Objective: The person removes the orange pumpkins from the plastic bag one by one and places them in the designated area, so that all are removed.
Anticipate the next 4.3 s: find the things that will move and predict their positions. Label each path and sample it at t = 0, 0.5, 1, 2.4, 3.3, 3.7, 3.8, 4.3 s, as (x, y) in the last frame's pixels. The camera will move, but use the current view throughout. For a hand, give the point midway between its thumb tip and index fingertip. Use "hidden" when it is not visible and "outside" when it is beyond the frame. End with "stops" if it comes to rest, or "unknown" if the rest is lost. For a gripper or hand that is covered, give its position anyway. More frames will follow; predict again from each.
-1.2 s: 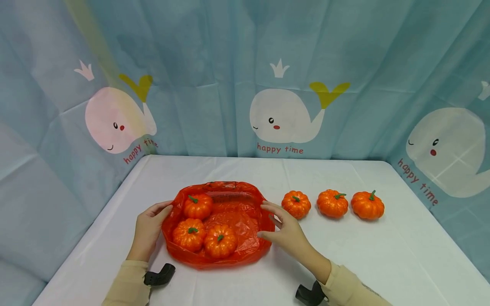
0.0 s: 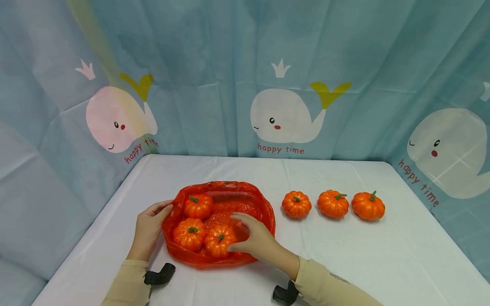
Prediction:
small orange pumpkin: (220, 241) (220, 241) (220, 242) (279, 229) (305, 240) (307, 244) stops
right hand: (222, 234) (215, 237) (213, 239) (276, 228) (302, 240) (304, 243) stops

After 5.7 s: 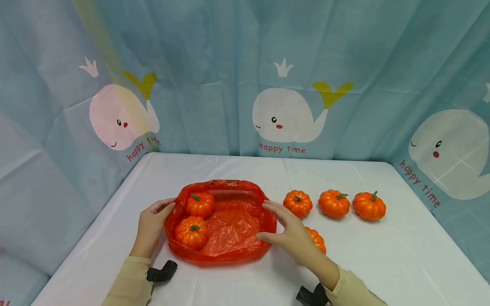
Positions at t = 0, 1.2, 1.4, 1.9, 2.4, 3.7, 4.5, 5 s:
small orange pumpkin: (191, 232) (191, 232) (191, 232) (191, 232) (192, 232) (226, 228) (301, 218) (337, 222)
right hand: (253, 220) (198, 228) (195, 230) (190, 233) (188, 232) (226, 225) (305, 218) (343, 222)

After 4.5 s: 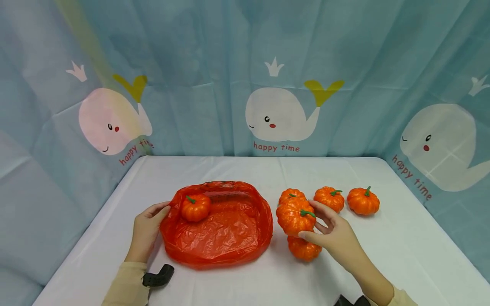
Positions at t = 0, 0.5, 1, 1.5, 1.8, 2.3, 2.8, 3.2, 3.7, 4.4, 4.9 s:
small orange pumpkin: (296, 217) (332, 219) (345, 227) (345, 233) stops
right hand: (300, 216) (337, 219) (351, 226) (349, 231) (349, 235) (353, 231) (304, 218) (253, 213) (211, 213) (195, 207) (192, 206)

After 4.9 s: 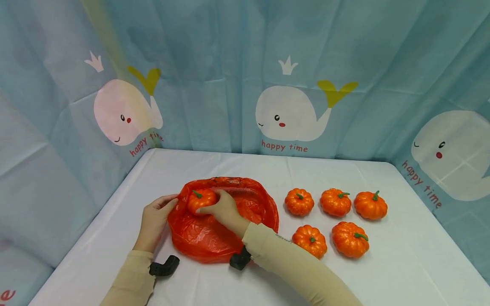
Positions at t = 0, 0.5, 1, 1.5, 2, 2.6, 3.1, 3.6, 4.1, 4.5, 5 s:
small orange pumpkin: (202, 202) (201, 204) (200, 207) (201, 206) (218, 211) (277, 205) (313, 202) (344, 201) (375, 208) (390, 215) (396, 227)
right hand: (199, 200) (199, 202) (198, 204) (200, 204) (220, 208) (280, 205) (320, 203) (355, 206) (385, 213) (401, 217) (407, 230)

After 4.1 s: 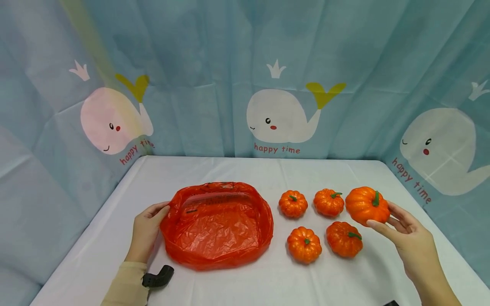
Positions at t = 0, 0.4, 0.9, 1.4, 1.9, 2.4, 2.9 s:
small orange pumpkin: (367, 207) (382, 213) (389, 224) (387, 232) (382, 233) (381, 234) hidden
right hand: (377, 211) (393, 214) (399, 227) (398, 234) (393, 235) (391, 237) unknown

